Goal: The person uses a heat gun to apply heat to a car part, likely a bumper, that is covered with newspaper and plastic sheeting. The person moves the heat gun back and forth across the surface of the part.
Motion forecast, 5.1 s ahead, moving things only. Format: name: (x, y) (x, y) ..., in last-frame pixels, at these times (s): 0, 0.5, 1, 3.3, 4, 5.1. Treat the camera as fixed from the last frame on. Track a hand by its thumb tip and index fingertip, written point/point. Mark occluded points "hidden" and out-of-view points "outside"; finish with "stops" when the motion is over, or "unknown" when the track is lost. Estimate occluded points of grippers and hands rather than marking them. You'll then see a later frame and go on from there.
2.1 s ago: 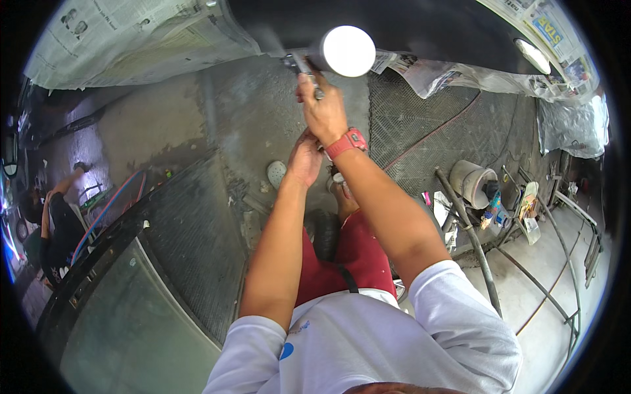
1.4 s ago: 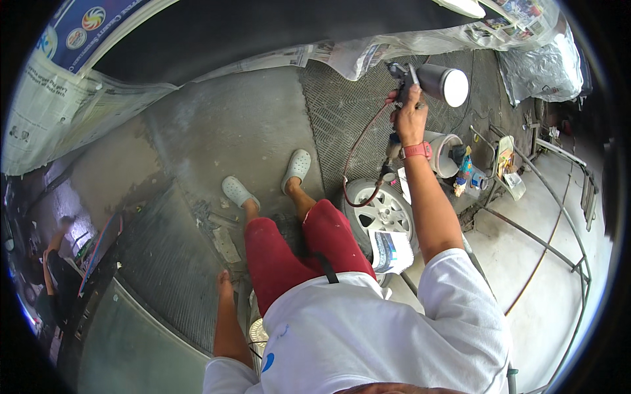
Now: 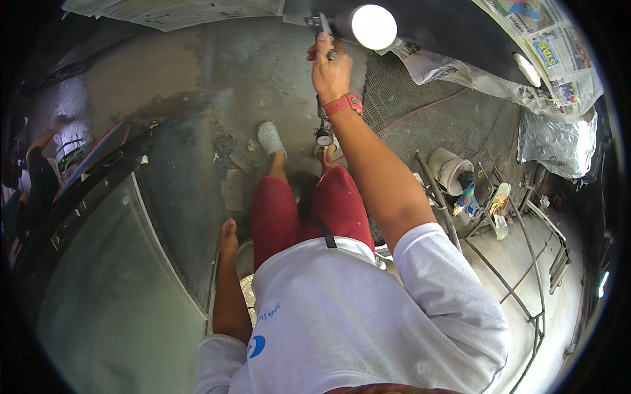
metal paint spray gun with white-lidded cup: (347, 30) (398, 34) (483, 90) (419, 41) (515, 115) (515, 104)
left hand: (233, 220)/(231, 219) (244, 209)/(242, 208) (273, 193)/(268, 191) unknown
right hand: (322, 34)/(317, 46) (377, 37)/(365, 46) (475, 91)/(454, 93) (398, 43)/(387, 34) (512, 115)/(495, 106) (513, 103)/(491, 92)

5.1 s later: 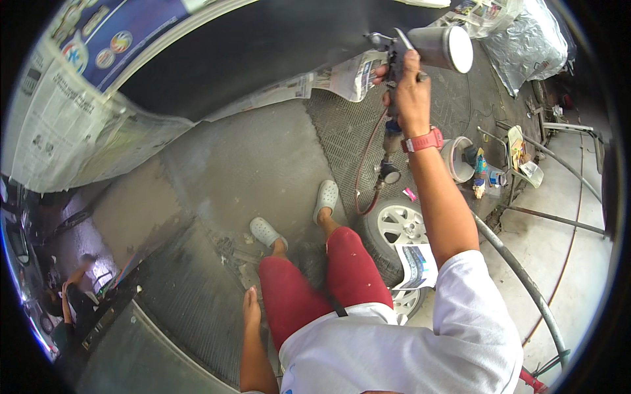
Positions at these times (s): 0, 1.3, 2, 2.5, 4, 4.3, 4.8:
metal paint spray gun with white-lidded cup: (420, 49) (301, 54) (468, 45) (504, 46) (155, 98) (294, 41) (454, 31)
left hand: (253, 288)/(255, 287) (245, 294)/(249, 293) (270, 269)/(271, 268) (271, 267)/(271, 266) (223, 305)/(228, 303) (227, 293)/(230, 290) (234, 276)/(235, 274)
right hand: (412, 51)/(387, 63) (278, 73)/(273, 81) (463, 48)/(440, 57) (498, 41)/(481, 47) (137, 126)/(152, 121) (266, 64)/(264, 72) (445, 31)/(419, 46)

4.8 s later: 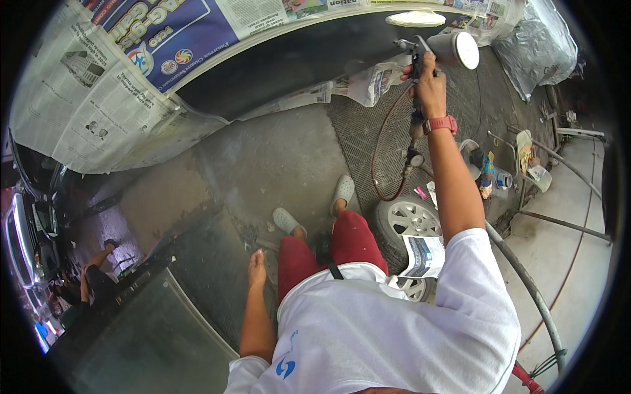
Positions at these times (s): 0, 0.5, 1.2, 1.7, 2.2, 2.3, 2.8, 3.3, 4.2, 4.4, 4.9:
metal paint spray gun with white-lidded cup: (436, 51) (400, 54) (198, 106) (364, 56) (454, 66) (454, 77) (458, 67) (487, 51) (505, 50) (501, 49) (499, 54)
left hand: (259, 251)/(260, 251) (250, 260)/(250, 261) (240, 280)/(243, 281) (248, 259)/(249, 260) (268, 234)/(263, 236) (274, 235)/(268, 237) (293, 224)/(282, 226) (298, 227)/(285, 229) unknown
right hand: (427, 52)/(409, 65) (387, 57)/(368, 64) (190, 129)/(197, 124) (346, 68)/(338, 70) (440, 69)/(433, 64) (440, 80)/(436, 74) (454, 74)/(439, 76) (483, 54)/(469, 54) (501, 48)/(487, 46) (497, 49)/(480, 48) (493, 52)/(478, 52)

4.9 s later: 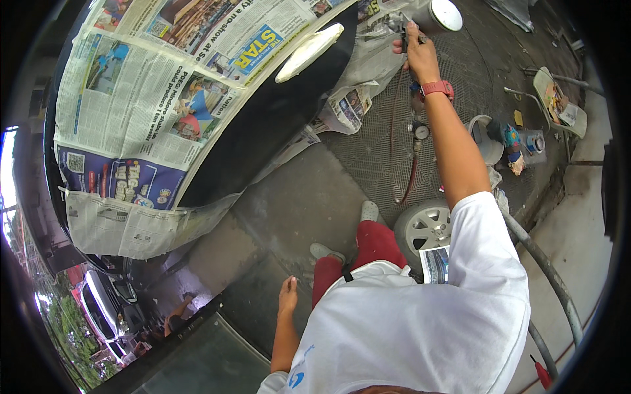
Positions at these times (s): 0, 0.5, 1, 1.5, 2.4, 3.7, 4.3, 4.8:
metal paint spray gun with white-lidded cup: (422, 20) (356, 132) (360, 214) (417, 231) (506, 132) (465, 92) (462, 118) (461, 124)
left hand: (294, 279)/(291, 278) (290, 271)/(286, 265) outside/(100, 392) outside/(84, 367) (367, 147)/(360, 135) (426, 106)/(422, 96) (427, 100)/(421, 93) (428, 100)/(423, 93)
right hand: (408, 25)/(399, 35) (353, 153)/(351, 149) (359, 226)/(363, 208) (401, 231)/(415, 216) (474, 146)/(486, 131) (445, 110)/(451, 104) (447, 133)/(451, 131) (447, 138)/(451, 140)

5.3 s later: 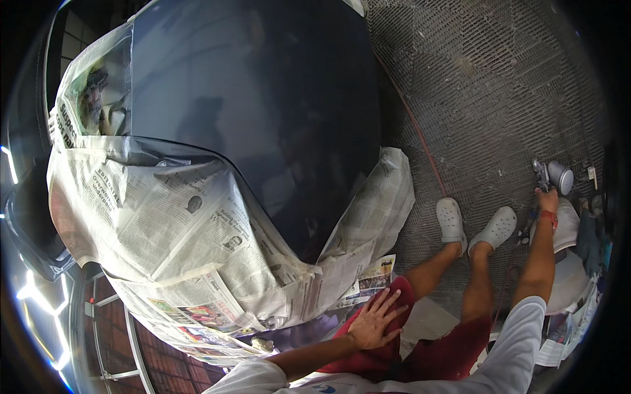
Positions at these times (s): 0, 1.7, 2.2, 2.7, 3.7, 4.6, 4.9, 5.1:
right hand: (538, 189)/(551, 185) (536, 324)/(541, 314) unknown

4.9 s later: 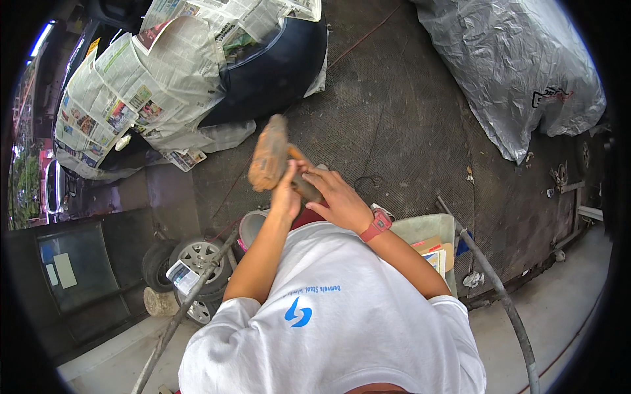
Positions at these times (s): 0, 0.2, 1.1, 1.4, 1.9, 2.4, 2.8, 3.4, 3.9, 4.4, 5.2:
orange heat gun: (270, 156) (228, 169) (314, 105) (325, 93) (335, 69) (361, 47) (325, 78) (332, 95) (295, 141) (288, 135) (328, 128)
left hand: (293, 162)/(299, 163) (249, 159)/(248, 162) (334, 135)/(327, 118) (302, 205)/(295, 205) (346, 265)/(352, 288) (351, 309)/(357, 326) (339, 320)/(347, 334) (353, 244)/(337, 241) (361, 237)/(348, 232) (363, 233)/(352, 230) (365, 228)/(354, 227)
right hand: (314, 202)/(312, 171) (345, 192)/(348, 171) (325, 133)/(320, 121) (337, 105)/(335, 101) (352, 82)/(347, 72) (353, 60)/(353, 63) (333, 95)/(332, 88) (319, 116)/(324, 112) (294, 160)/(296, 153) (284, 156)/(286, 152) (319, 141)/(323, 138)

